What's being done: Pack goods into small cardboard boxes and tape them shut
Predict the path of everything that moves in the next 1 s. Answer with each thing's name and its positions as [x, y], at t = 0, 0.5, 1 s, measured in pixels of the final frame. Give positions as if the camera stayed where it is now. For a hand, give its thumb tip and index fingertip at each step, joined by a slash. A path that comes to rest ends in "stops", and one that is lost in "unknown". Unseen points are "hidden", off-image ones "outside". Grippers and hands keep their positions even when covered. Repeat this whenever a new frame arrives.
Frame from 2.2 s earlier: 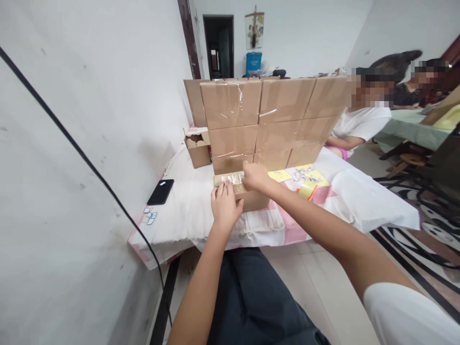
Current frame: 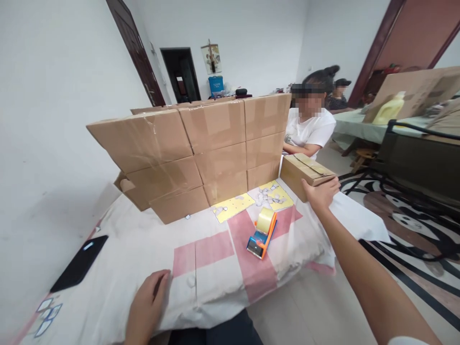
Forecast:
small taped cardboard box: [307, 176] [297, 172] [297, 172]
left hand: [167, 278]/[168, 276] [167, 279]/[169, 278] [157, 279]/[159, 275]
right hand: [302, 181]/[335, 178] [283, 189]/[300, 183] [191, 214]/[193, 215]

